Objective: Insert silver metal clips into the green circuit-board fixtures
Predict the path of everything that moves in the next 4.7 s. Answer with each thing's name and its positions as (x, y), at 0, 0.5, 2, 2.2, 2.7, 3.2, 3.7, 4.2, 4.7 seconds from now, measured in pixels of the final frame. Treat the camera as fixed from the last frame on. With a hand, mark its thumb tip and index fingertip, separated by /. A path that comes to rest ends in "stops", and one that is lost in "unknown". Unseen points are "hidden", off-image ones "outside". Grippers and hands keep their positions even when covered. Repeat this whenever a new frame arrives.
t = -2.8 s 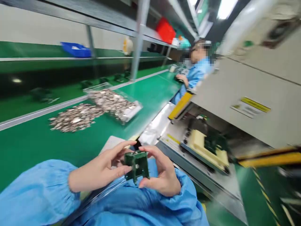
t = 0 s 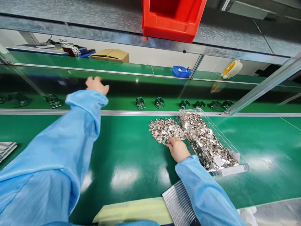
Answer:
green plastic fixture: (91, 104) (91, 102) (157, 165) (156, 165) (155, 174) (158, 187) (155, 187) (152, 185) (94, 176)
left hand: (110, 90)/(103, 83) (91, 102)/(90, 101) (162, 183)/(157, 163) (162, 188)/(157, 164) (158, 188)/(154, 165) (156, 192)/(159, 176) (155, 187)/(158, 176) (151, 187)/(153, 176) (83, 173)/(87, 161)
right hand: (169, 145)/(168, 145) (173, 148)/(170, 148) (169, 200)/(160, 198) (163, 200)/(156, 194) (165, 190)/(163, 192) (161, 188)/(161, 192) (159, 188)/(162, 191) (152, 187)/(158, 193) (100, 144)/(98, 146)

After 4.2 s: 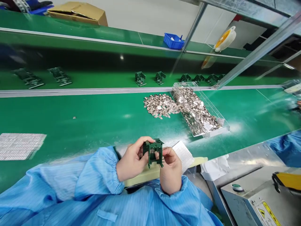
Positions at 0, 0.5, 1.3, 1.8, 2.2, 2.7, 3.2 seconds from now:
green plastic fixture: (153, 152) (86, 152) (86, 146) (154, 151) (164, 155) (164, 156) (178, 172)
left hand: (154, 152)/(154, 144) (83, 149)/(83, 138) (83, 145)/(88, 137) (151, 154)/(152, 143) (160, 158)/(161, 146) (157, 159)/(161, 149) (173, 172)/(175, 158)
right hand: (154, 152)/(160, 156) (94, 122)/(92, 124) (110, 122)/(110, 124) (161, 158)/(160, 158) (165, 159)/(164, 157) (165, 158)/(164, 158) (179, 185)/(192, 158)

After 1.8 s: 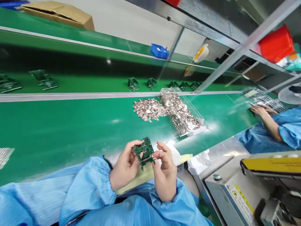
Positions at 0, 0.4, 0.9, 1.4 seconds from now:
green plastic fixture: (145, 152) (154, 155) (154, 156) (167, 168)
left hand: (142, 155)/(142, 144) (150, 158)/(151, 147) (147, 159)/(151, 149) (163, 169)/(164, 156)
right hand: (152, 157)/(150, 157) (155, 158)/(154, 157) (155, 157)/(154, 157) (168, 179)/(178, 153)

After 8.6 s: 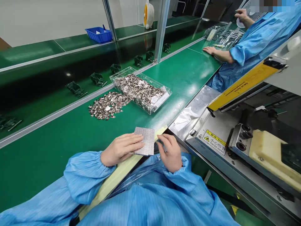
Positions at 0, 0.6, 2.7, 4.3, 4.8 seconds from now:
green plastic fixture: (9, 123) (9, 123) (20, 107) (72, 134) (72, 137)
left hand: (136, 151)/(146, 145) (124, 158)/(130, 144) (42, 116)/(40, 105) (107, 136)/(96, 126) (113, 137)/(104, 129)
right hand: (160, 142)/(155, 137) (162, 147)/(159, 146) (132, 116)/(133, 115) (128, 117)/(125, 114) (136, 112)/(132, 112)

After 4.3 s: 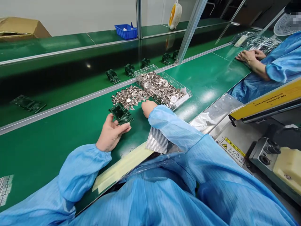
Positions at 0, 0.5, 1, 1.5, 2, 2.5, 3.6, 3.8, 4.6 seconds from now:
green plastic fixture: (121, 114) (123, 117) (126, 119) (126, 120) (127, 120) (135, 129) (136, 137) (142, 143) (174, 129)
silver gridded sticker sheet: (158, 140) (158, 140) (158, 140) (158, 140) (158, 140) (158, 140) (158, 140) (158, 140) (163, 145)
small silver metal clip: hidden hidden (145, 134) (145, 137) (145, 138) (152, 139) hidden hidden hidden
left hand: (131, 124)/(121, 114) (136, 126)/(127, 119) (145, 134)/(136, 123) (144, 135)/(136, 124) (144, 135)/(135, 125) (145, 143)/(141, 128) (143, 144)/(144, 135) (145, 148)/(147, 139) (167, 131)/(165, 121)
right hand: (145, 112)/(142, 109) (154, 108)/(150, 108) (146, 133)/(150, 135) (151, 138)/(148, 135) (147, 141)/(146, 143) (152, 138)/(151, 139) (146, 141)/(150, 144) (148, 146)/(154, 148) (164, 151)/(160, 158)

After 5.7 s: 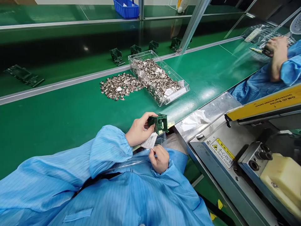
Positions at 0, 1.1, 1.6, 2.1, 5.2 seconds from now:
green plastic fixture: outside outside outside outside (81, 52)
green plastic fixture: (158, 124) (156, 130) (157, 130) (155, 130) hidden
silver gridded sticker sheet: (150, 141) (135, 121) (135, 121) (135, 121) hidden
left hand: (154, 126)/(156, 117) (150, 134)/(154, 124) (152, 134)/(153, 124) (152, 134)/(151, 125) (94, 58)/(80, 48)
right hand: (151, 149)/(148, 154) (163, 137)/(159, 134) (157, 132)/(156, 131) (156, 130)/(157, 130) unknown

